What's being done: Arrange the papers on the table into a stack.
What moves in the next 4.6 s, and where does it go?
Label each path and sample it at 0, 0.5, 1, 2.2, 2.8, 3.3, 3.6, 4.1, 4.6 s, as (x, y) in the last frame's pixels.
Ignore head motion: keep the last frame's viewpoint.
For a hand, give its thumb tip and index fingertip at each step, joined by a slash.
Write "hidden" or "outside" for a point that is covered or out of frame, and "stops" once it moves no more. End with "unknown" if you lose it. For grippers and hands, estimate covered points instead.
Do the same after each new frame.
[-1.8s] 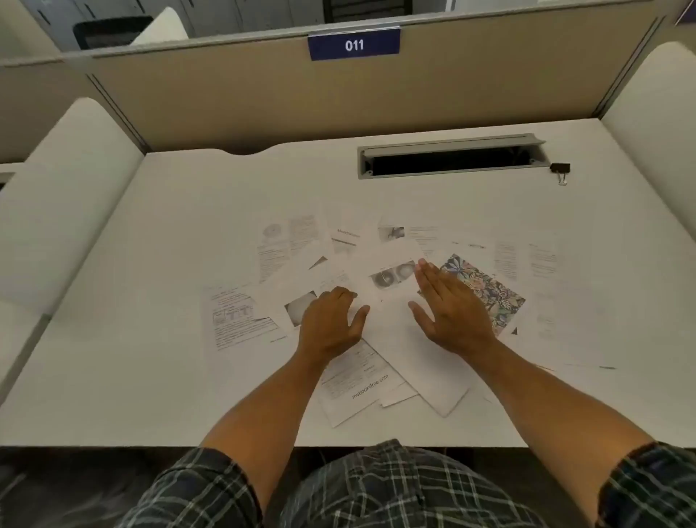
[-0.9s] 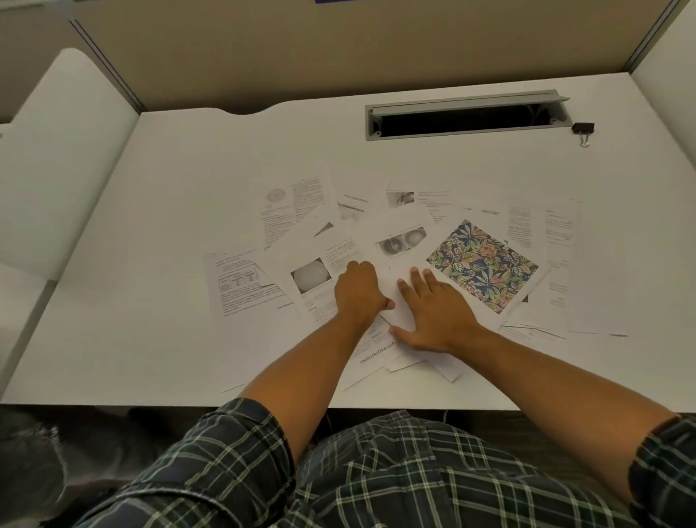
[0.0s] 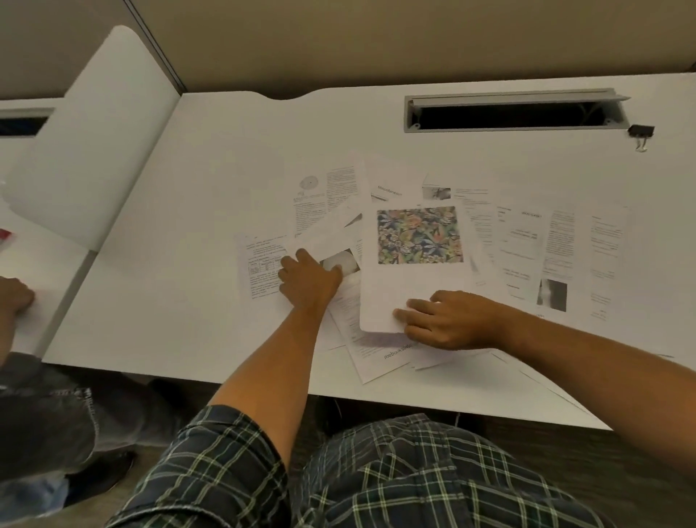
sheet with colourful floral print: (422, 265) (401, 279) (399, 278) (390, 281) (395, 262) (400, 193) (409, 202) (344, 249) (342, 250)
sheet with grey square photo: (348, 278) (336, 291) (332, 289) (321, 288) (322, 269) hidden hidden hidden hidden
left hand: (340, 266)/(305, 259) (342, 276)/(302, 248) (338, 280)/(298, 250) (319, 270)/(305, 269) (354, 252)/(348, 240) (366, 204)/(357, 175) (376, 222)/(367, 211) (324, 259)/(307, 261) (323, 261)/(310, 262)
right hand: (424, 320)/(419, 320) (426, 337)/(414, 338) (405, 318)/(408, 296) (395, 274)/(446, 235) (397, 239)/(437, 226) (422, 200)/(430, 172) (422, 216)/(432, 202) (418, 274)/(439, 251) (417, 272)/(419, 265)

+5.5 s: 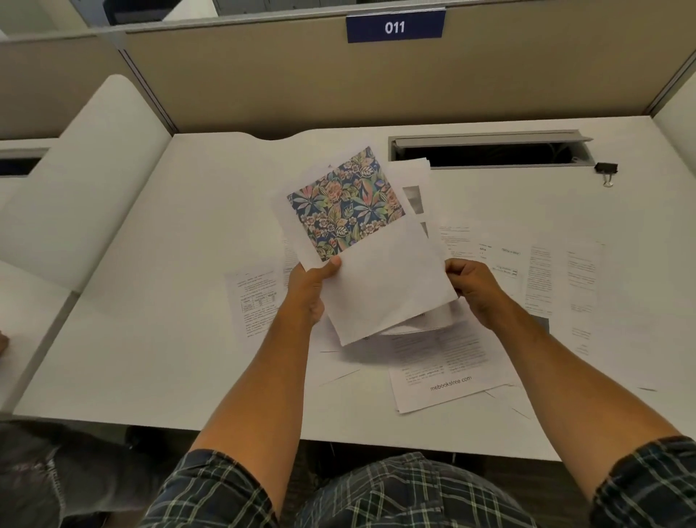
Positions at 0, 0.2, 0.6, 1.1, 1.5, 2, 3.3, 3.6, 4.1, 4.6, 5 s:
sheet with colourful floral print: (364, 242) (366, 246) (358, 249) (373, 256) (369, 251) (355, 250) (427, 252) (424, 259) (424, 246) (416, 251) (366, 285)
sheets with grey eye photos: (426, 245) (429, 240) (422, 253) (431, 260) (424, 262) (429, 281) hidden hidden hidden hidden hidden
sheet with three round photos: (440, 354) (440, 354) (440, 354) (440, 354) (440, 354) (440, 354) (440, 354) (440, 354) (440, 354) (440, 354) (452, 337)
left hand: (342, 263)/(332, 253) (344, 269)/(338, 260) (359, 273)/(358, 261) (377, 278)/(372, 270) (377, 282)/(380, 272) (363, 275)/(372, 274) (400, 260)/(390, 231) (401, 277)/(394, 250) (404, 264)/(389, 249) (383, 257)/(377, 250) (339, 292)/(324, 290)
right hand: (433, 274)/(432, 277) (449, 245)/(439, 259) (461, 235)/(438, 237) (450, 242)/(438, 250) (444, 230)/(430, 237) (478, 229)/(467, 242) (443, 252)/(455, 211) (438, 269)/(447, 232) (438, 256)/(445, 234) (437, 256)/(443, 242) (431, 299)/(471, 286)

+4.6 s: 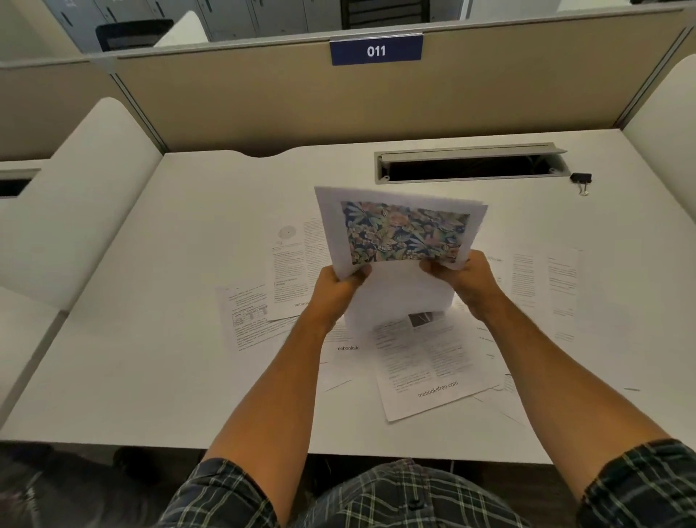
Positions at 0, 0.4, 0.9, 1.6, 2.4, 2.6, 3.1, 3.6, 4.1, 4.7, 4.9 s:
sheet with colourful floral print: (401, 261) (355, 296) (358, 299) (386, 262) (353, 274) (340, 274) hidden hidden hidden hidden hidden
sheet with three round photos: (426, 348) (435, 340) (433, 333) (458, 293) (433, 259) (414, 279) (373, 292) (326, 298) (331, 299) (335, 295) (344, 295)
sheets with four small eye diagrams: hidden hidden hidden hidden hidden hidden hidden (420, 327) (421, 328) (458, 255) (456, 245)
left hand: (370, 267)/(364, 261) (329, 303)/(314, 302) (330, 304)/(315, 305) (361, 277)/(351, 269) (345, 280)/(336, 270) (349, 284)/(345, 272) (313, 254)/(345, 266) (309, 307)/(302, 295) (309, 307)/(305, 295) (313, 301)/(308, 288) (320, 304)/(319, 284)
right hand: (422, 265)/(427, 252) (419, 308)/(457, 294) (416, 313)/(450, 302) (436, 255)/(437, 244) (463, 234)/(458, 222) (437, 253)/(441, 248) (395, 266)/(429, 227) (413, 303)/(453, 296) (414, 317)/(438, 311) (496, 242)/(498, 238) (505, 236)/(498, 239)

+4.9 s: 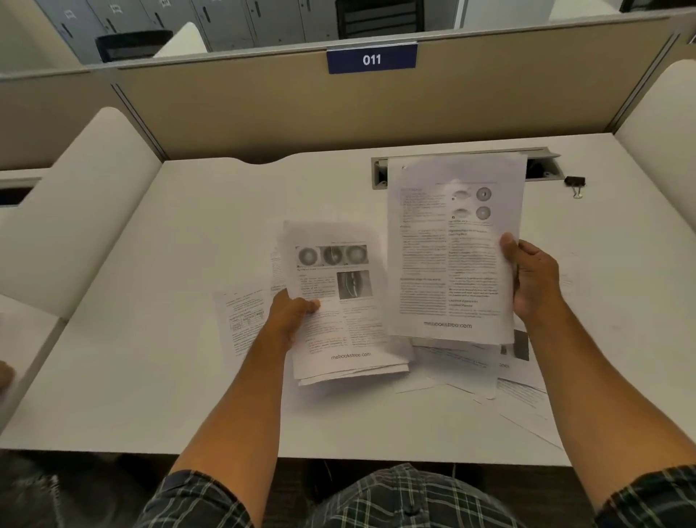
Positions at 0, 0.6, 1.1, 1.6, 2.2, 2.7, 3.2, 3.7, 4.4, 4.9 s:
sheet with three round photos: (343, 299) (325, 302) hidden hidden hidden hidden hidden hidden hidden hidden
sheets with four small eye diagrams: (452, 248) (392, 293) (373, 285) (386, 274) (375, 274) (378, 280) (381, 279) (357, 275) (396, 282) (393, 249)
left hand: (319, 308)/(317, 289) (335, 265)/(343, 266) (325, 278)/(332, 273) (321, 272)/(333, 271) (327, 281)/(330, 276) (332, 283)/(334, 278) (331, 283)/(335, 276) (316, 284)/(323, 277) (336, 278)/(340, 270) (366, 266)/(361, 252)
right hand: (500, 239)/(494, 242) (435, 260)/(441, 279) (436, 239)/(428, 254) (442, 241)/(439, 246) (452, 228)/(449, 228) (435, 232)/(429, 241) (436, 229)/(431, 239) (498, 192)/(493, 201) (444, 222)/(419, 241) (418, 249)/(428, 227)

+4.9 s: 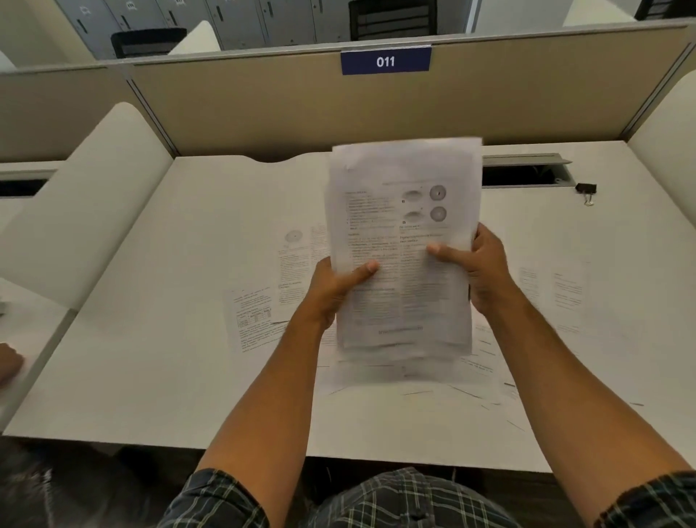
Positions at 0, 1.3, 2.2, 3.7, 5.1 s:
sheets with four small eye diagrams: (403, 250) (415, 266) (431, 292) (453, 285) hidden
sheet with one round diagram: (302, 265) (302, 265) (316, 260) (399, 236) (424, 290)
left hand: (376, 266)/(371, 253) (362, 258)/(360, 277) (303, 303)/(274, 303) (361, 262)/(353, 261) (381, 275)/(387, 274)
right hand: (429, 251)/(440, 230) (430, 273)/(437, 260) (445, 293)/(453, 281) (444, 277)/(446, 262) (474, 257)/(458, 251)

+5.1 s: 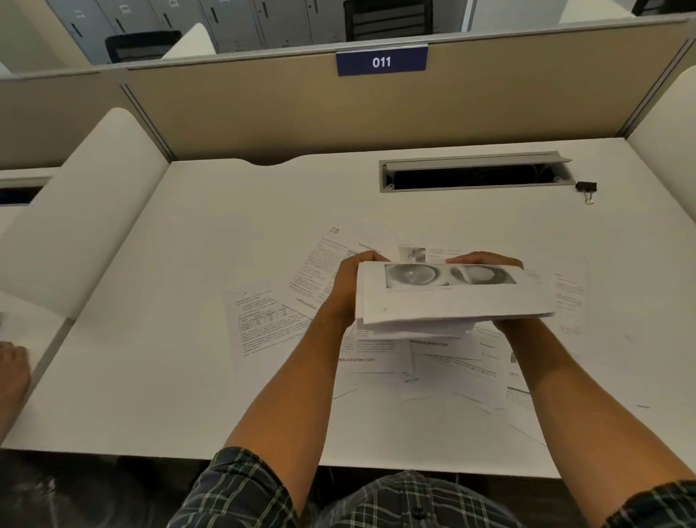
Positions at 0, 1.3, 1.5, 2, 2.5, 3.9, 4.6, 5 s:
sheet with one round diagram: (424, 310) (439, 290) (441, 295) (444, 297) (444, 303) hidden hidden hidden
text sheet numbered 28: (328, 267) (344, 273) (340, 274) (342, 273) (373, 240) (433, 262) (433, 310) (450, 276)
left hand: (380, 280)/(387, 279) (334, 281)/(304, 276) (322, 287)/(277, 279) (307, 290)/(283, 288) (328, 272)/(321, 277) (405, 288)/(397, 264) (391, 283)/(389, 280) (355, 296)/(313, 292)
right hand: (474, 262)/(458, 255) (458, 284)/(465, 271) (460, 289)/(467, 276) (464, 294)/(471, 281) (457, 290)/(463, 278) (446, 279)/(454, 253) (456, 279)/(452, 259) (465, 275)/(475, 265)

